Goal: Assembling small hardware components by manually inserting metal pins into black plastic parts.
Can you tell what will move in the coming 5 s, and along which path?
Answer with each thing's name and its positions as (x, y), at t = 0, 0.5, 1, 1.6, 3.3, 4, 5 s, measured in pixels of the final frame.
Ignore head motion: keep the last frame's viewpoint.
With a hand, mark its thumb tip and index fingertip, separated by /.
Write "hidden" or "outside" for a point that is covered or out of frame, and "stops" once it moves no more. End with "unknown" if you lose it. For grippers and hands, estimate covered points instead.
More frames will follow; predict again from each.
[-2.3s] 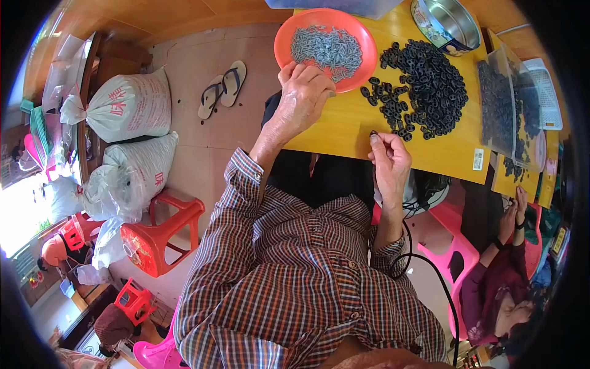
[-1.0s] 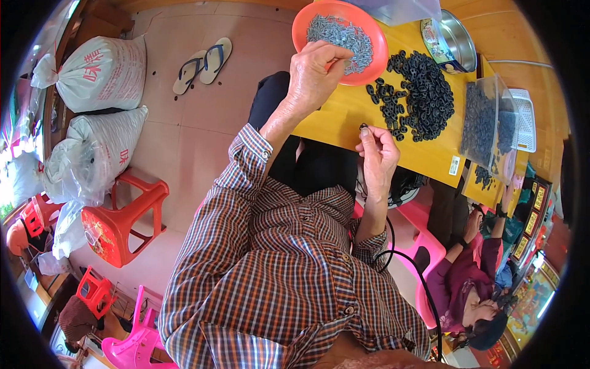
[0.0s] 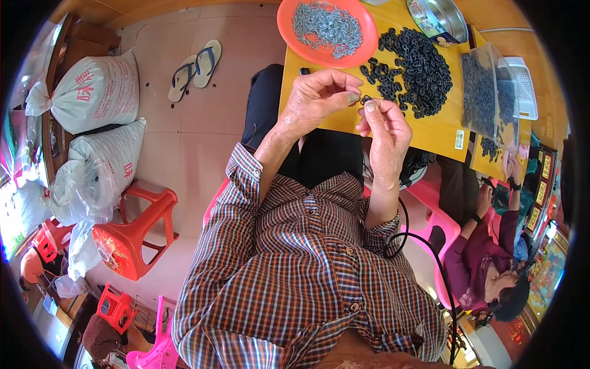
black plastic ring part: (366, 101) (368, 104) (368, 107) (367, 106) (367, 110) (364, 110) (385, 117)
small metal pin: (360, 96) (362, 100) (364, 104) (364, 104) (364, 108) (361, 110) hidden
right hand: (372, 105)/(366, 106) (371, 109)/(367, 109) (373, 111)/(368, 111) (369, 111)/(368, 111) (372, 114)/(367, 117) (370, 114)/(365, 118) (387, 120)/(383, 122)

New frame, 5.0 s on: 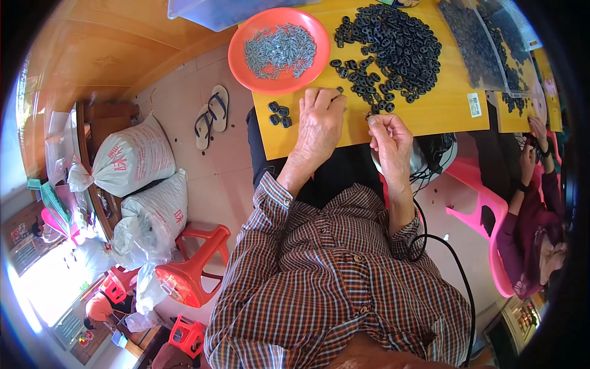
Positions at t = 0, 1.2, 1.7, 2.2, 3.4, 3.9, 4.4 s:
black plastic ring part: (370, 116) hidden (372, 116) (373, 116) (372, 115) (354, 114) (351, 113)
black plastic cap part: hidden (338, 102) (339, 105) (337, 107) (340, 106) (333, 114) (343, 116)
left hand: (338, 110)/(343, 98) (333, 112)/(331, 99) (337, 113)/(335, 102) (335, 117)/(333, 101) (334, 112)/(339, 96) (330, 117)/(333, 109) (341, 123)/(343, 110)

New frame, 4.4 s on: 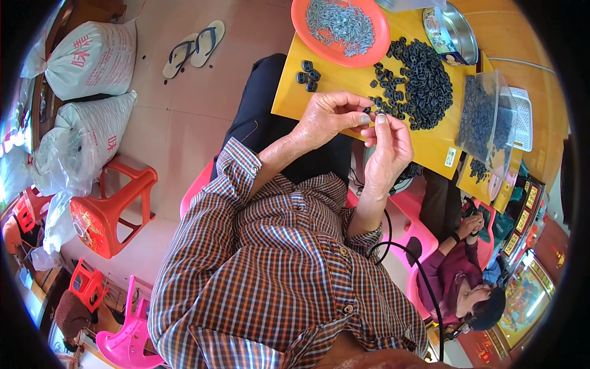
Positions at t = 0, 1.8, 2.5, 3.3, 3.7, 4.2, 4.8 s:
black plastic ring part: (380, 113) (373, 118) (371, 118) (371, 118) (370, 120) (366, 122) (366, 116)
right hand: (382, 117)/(380, 116) (375, 122)/(371, 126) (373, 122)/(370, 126) (374, 124)/(370, 127) (372, 125)/(371, 127) (370, 125)/(369, 130) (375, 121)/(368, 123)

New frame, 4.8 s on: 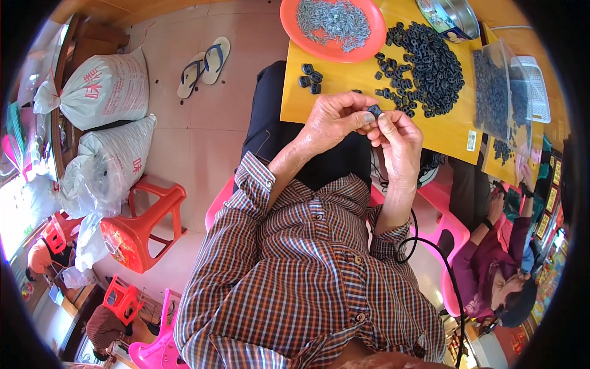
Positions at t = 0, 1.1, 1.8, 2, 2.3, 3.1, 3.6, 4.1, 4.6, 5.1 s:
black plastic ring part: (375, 112) (301, 92) stops
black plastic cap part: (374, 111) (302, 91) stops
black plastic ring part: hidden (380, 93) (376, 96) (378, 96) (378, 101) (366, 113) (367, 110) (364, 112) (366, 117) (367, 118)
left hand: (369, 118)/(375, 104) (302, 101)/(296, 88) (305, 102)/(295, 86) (308, 100)/(297, 85) (322, 97)/(318, 86) (355, 112)/(358, 106) (361, 116)/(364, 102) (358, 116)/(359, 112) (360, 120)/(358, 117) (352, 109)/(352, 104)
right hand: (385, 115)/(379, 118) (364, 118)/(365, 117) (378, 101)/(383, 96) (379, 99)/(384, 96) (384, 102)/(379, 105) (373, 113)/(365, 124) (373, 115)/(368, 118) (370, 119)/(366, 119) stops

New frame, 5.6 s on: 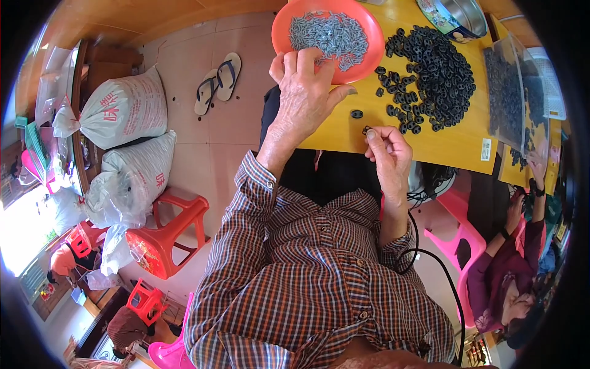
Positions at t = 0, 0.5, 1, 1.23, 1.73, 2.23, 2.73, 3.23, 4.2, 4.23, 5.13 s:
left hand: (347, 91)/(334, 64) (348, 97)/(336, 61) (348, 95)/(335, 68) (346, 94)/(335, 68) (345, 93)/(336, 67) (344, 95)/(337, 65) (342, 93)/(332, 69) (331, 83)/(333, 77) (360, 121)/(363, 109) (361, 122)/(363, 111) (363, 127)/(364, 116)
right hand: (371, 133)/(369, 134) (373, 130)/(371, 131) (375, 131)/(373, 131) (375, 131)/(372, 132) (374, 131)/(371, 131) (373, 132)/(371, 132) (374, 131)/(372, 131) (377, 129)/(374, 130) (383, 133)/(378, 134) stops

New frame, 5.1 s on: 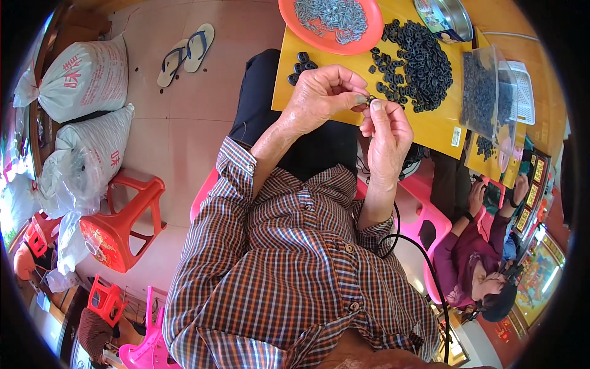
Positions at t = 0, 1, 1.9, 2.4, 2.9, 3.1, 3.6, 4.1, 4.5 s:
left hand: (361, 96)/(362, 86) (361, 92)/(366, 87) (359, 94)/(362, 88) (357, 97)/(362, 90) (359, 92)/(362, 92) (360, 94)/(359, 95) (360, 99)/(358, 99) (357, 99)/(354, 99) (342, 84)/(342, 80)
right hand: (378, 104)/(371, 104) (377, 108)/(372, 106) (375, 107)/(370, 107) (369, 108)/(371, 111) (377, 106)/(372, 106) (375, 106)/(370, 106) (374, 105)/(369, 109) (371, 108)/(367, 113) (377, 111)/(371, 116)

